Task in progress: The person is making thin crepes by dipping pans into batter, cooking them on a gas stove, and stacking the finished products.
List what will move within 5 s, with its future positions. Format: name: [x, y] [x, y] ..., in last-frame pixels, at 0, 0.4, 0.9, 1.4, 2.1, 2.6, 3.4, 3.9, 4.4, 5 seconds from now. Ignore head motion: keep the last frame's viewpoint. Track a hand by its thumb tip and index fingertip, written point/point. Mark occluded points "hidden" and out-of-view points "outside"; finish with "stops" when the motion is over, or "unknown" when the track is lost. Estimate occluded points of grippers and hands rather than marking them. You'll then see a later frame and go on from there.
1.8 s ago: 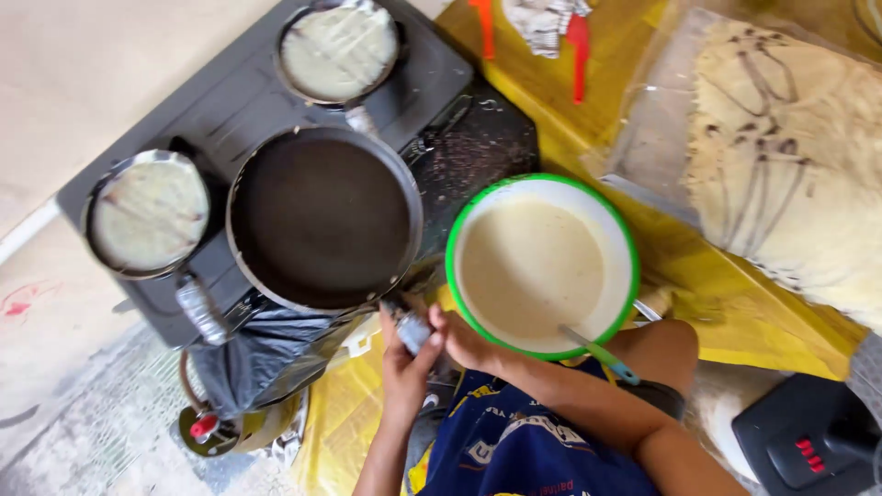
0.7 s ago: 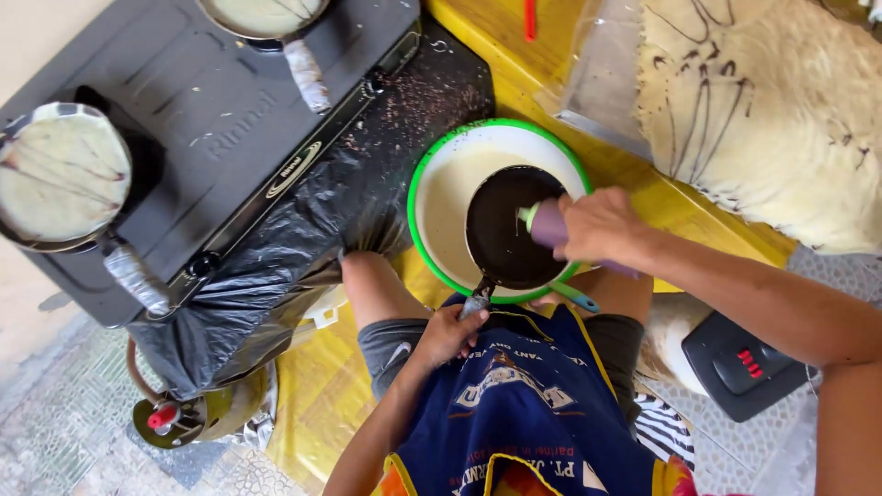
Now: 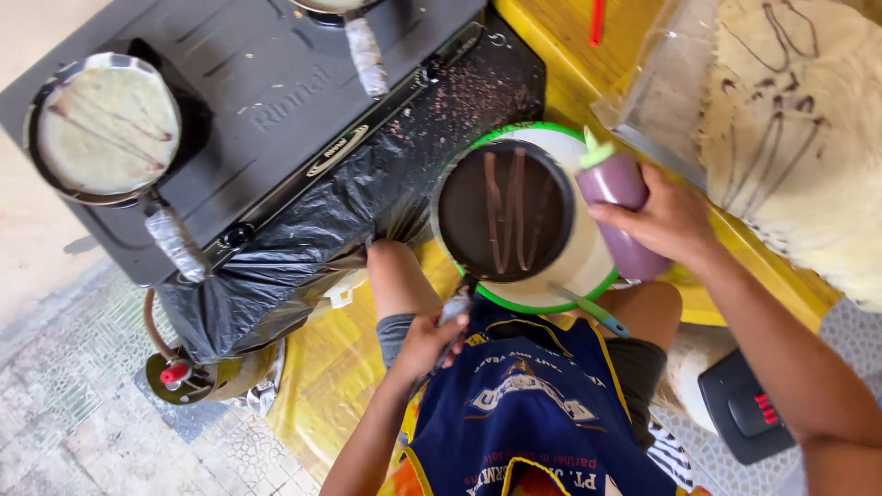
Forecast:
small black frying pan with wrapped handle: [504, 211] [217, 244] [456, 194] [513, 203] [504, 178] [504, 167] [562, 221] [585, 214] [557, 216] [532, 220]
purple squeeze bottle with green cap: [620, 209] [350, 170] [354, 162] stops
metal ladle with green handle: [590, 309] [579, 300] [568, 292] [631, 249] [617, 204] [609, 199] [616, 215] [658, 201] [589, 288] [573, 302]
left hand: [467, 316]/[459, 333] [318, 371]/[322, 378] [434, 310]/[420, 326] [458, 275]/[430, 284] [467, 249]/[460, 273] [486, 277]/[490, 294] [501, 281]/[484, 299] [511, 299]/[501, 314] [466, 286]/[443, 289] [465, 280]/[457, 287]
right hand: [593, 207]/[627, 174] [340, 198]/[354, 146] [588, 304]/[596, 305] [681, 280]/[685, 285] [674, 264]/[671, 237] [684, 262]/[673, 239] [646, 272]/[655, 248] [691, 278]/[710, 250] [599, 304]/[600, 296] [574, 315]/[583, 302]

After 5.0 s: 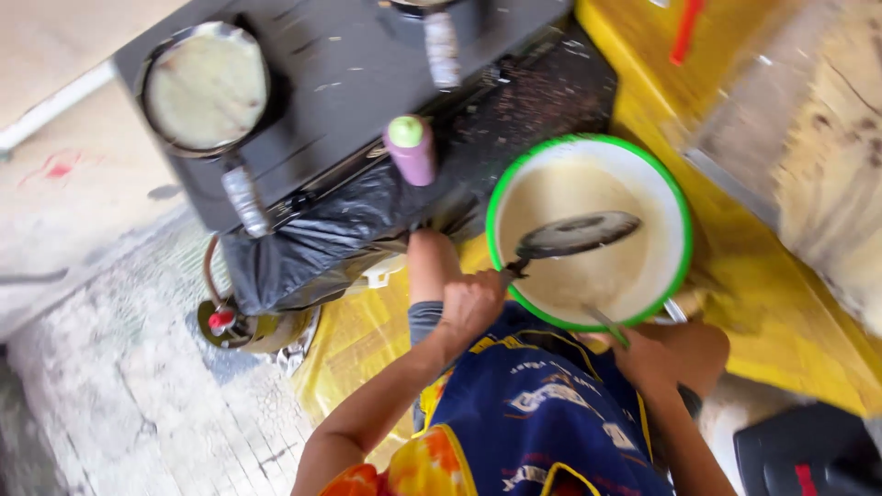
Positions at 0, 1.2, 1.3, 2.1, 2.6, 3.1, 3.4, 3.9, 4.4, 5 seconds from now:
small black frying pan with wrapped handle: [579, 234] [281, 106] [201, 82] [210, 94] stops
small black frying pan with wrapped handle: [205, 90] [247, 15] [386, 16] outside outside [369, 137] [245, 219] [466, 217] [618, 252] [446, 172]
purple squeeze bottle with green cap: [411, 150] [411, 150] [411, 150] [411, 150] [411, 150] [414, 153] [416, 154] [569, 244] [682, 318] [593, 180]
metal ladle with green handle: [606, 325] [620, 337] stops
left hand: [500, 282]/[492, 287] [316, 188]/[334, 207] [257, 171]/[275, 186] unknown
right hand: [606, 338]/[617, 327] [358, 131]/[345, 171] [492, 184]/[451, 165] outside outside [505, 249]/[462, 240] [403, 192]/[444, 135] [525, 252]/[559, 204] [658, 330]/[686, 294] [562, 198]/[601, 148]

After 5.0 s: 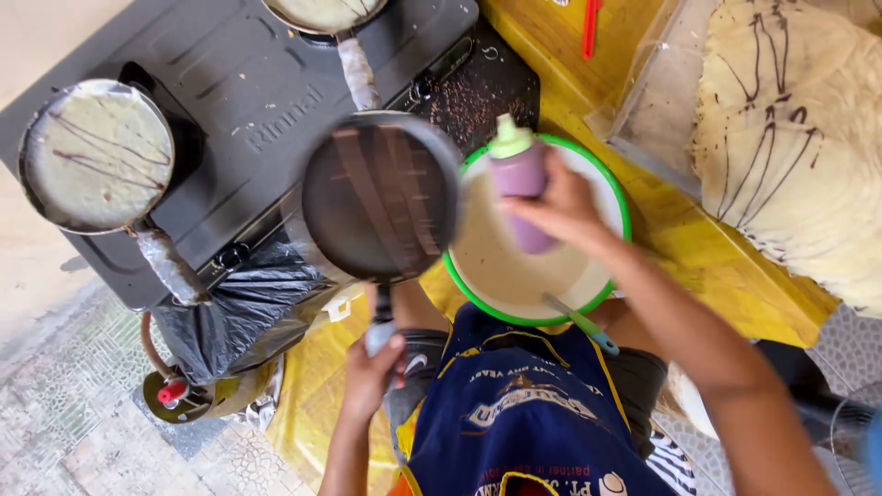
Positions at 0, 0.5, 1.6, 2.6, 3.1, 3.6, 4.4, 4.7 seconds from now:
small black frying pan with wrapped handle: [380, 197] [279, 228] [515, 223] [524, 175] [550, 239] [589, 229] [545, 220] [534, 235]
purple squeeze bottle with green cap: [522, 186] hidden [353, 169] stops
metal ladle with green handle: [580, 322] hidden [605, 265] [597, 250] [599, 244] [669, 222] [594, 295] [581, 305]
left hand: [400, 338]/[397, 351] [365, 372]/[367, 365] [467, 283]/[454, 300] [495, 283]/[495, 301] [504, 292]/[486, 307] [517, 320]/[506, 328] [462, 307]/[437, 311] [461, 301]/[446, 302]
right hand: [497, 208]/[525, 152] [395, 222]/[403, 182] [654, 311]/[657, 284] [663, 303]/[650, 280] [633, 292]/[642, 269] [707, 297]/[716, 270] [618, 319]/[621, 316] [596, 316]/[593, 323]

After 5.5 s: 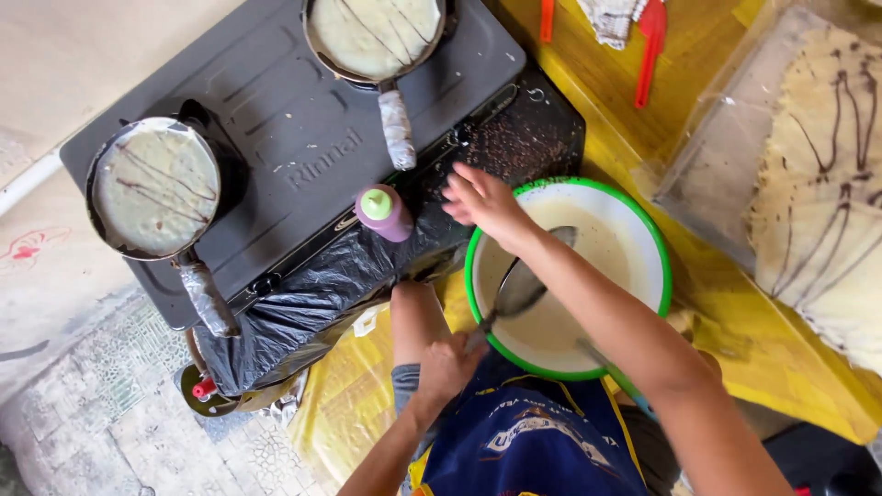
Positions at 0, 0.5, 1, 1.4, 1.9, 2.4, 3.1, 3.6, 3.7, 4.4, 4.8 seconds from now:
small black frying pan with wrapped handle: [535, 273] [456, 84] [390, 13] [378, 57] stops
small black frying pan with wrapped handle: [375, 30] outside [754, 191] outside outside [446, 184] [316, 299] [549, 322] [558, 322] [360, 255] [309, 267]
purple squeeze bottle with green cap: [384, 212] [384, 212] [384, 212] [384, 212] [384, 212] [397, 214] [416, 218] [623, 341] [638, 402] [513, 254] [455, 235]
left hand: [488, 353]/[465, 349] [455, 202]/[458, 220] [389, 102]/[418, 116] [480, 268]/[527, 304] [497, 312]/[515, 336] [540, 351]/[520, 310] [359, 411]/[361, 427] [508, 403]/[488, 419] [520, 404]/[499, 416] [396, 393]/[388, 400] [372, 410]/[362, 416]
right hand: [456, 178]/[458, 166] [541, 92]/[510, 93] [776, 337]/[736, 313] outside outside [560, 297]/[523, 329] [400, 233]/[431, 186] [590, 364]/[617, 321] [598, 406]/[623, 356] [491, 274]/[527, 220] [399, 234]/[400, 199]

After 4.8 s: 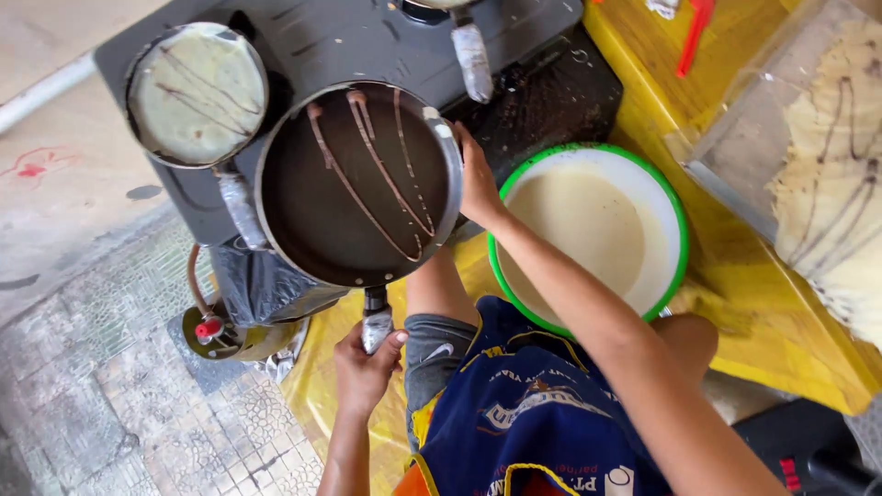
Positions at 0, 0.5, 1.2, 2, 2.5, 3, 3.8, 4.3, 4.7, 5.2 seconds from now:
small black frying pan with wrapped handle: [358, 183] [549, 229] [571, 228] [570, 181] [614, 239] [641, 245] [615, 231] [588, 243] [570, 222] [604, 224]
purple squeeze bottle with green cap: [502, 171] [438, 151] stops
metal ladle with green handle: [638, 329] [632, 310] [667, 287] [691, 236] [688, 255] [726, 264] [637, 316] [617, 326] [622, 327] [644, 343]
left hand: [407, 334]/[395, 342] [505, 314]/[477, 329] [519, 287]/[499, 298] [535, 295]/[528, 303] [564, 277]/[542, 298] [565, 321]/[544, 327] [523, 291]/[497, 291] [511, 284]/[486, 286] [514, 291]/[496, 293] [495, 264]/[485, 281]
right hand: [443, 168]/[448, 131] [651, 328]/[652, 330] [715, 351]/[725, 324] [765, 329]/[762, 301] [733, 337]/[744, 307] [754, 353]/[777, 329] [670, 347]/[676, 351] [630, 343]/[628, 335] [610, 327]/[646, 342] [262, 192]/[269, 212]

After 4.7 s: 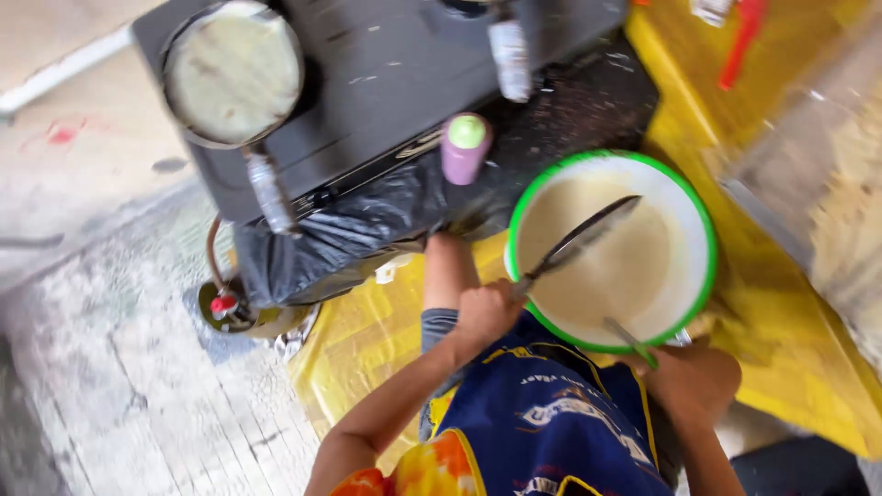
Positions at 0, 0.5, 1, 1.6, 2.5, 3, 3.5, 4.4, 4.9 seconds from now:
small black frying pan with wrapped handle: [233, 74] [233, 74] outside [775, 185] outside [438, 129] [356, 219] [606, 266] [281, 159]
small black frying pan with wrapped handle: [588, 233] [620, 238] [331, 93] [237, 70] stops
purple squeeze bottle with green cap: [464, 149] [464, 149] [464, 149] [464, 149] [464, 149] [463, 147] [462, 145] [702, 374] [491, 159]
metal ladle with green handle: [631, 343] [652, 362] [652, 362] [652, 362] [652, 362] [652, 362] [652, 362] [652, 362] hidden
left hand: [525, 297]/[507, 297] [509, 269]/[497, 284] [355, 188]/[362, 206] [248, 212]/[305, 206] [431, 270]/[456, 284] [533, 316]/[516, 301] [385, 347]/[383, 362] [545, 350]/[528, 363] [383, 327]/[380, 331]
right hand: [619, 343]/[654, 361] [284, 177]/[290, 197] [430, 141]/[411, 164] [778, 349]/[746, 305] outside [517, 298]/[499, 283] [443, 161]/[487, 119] [658, 380]/[680, 334] [469, 185]/[507, 136]

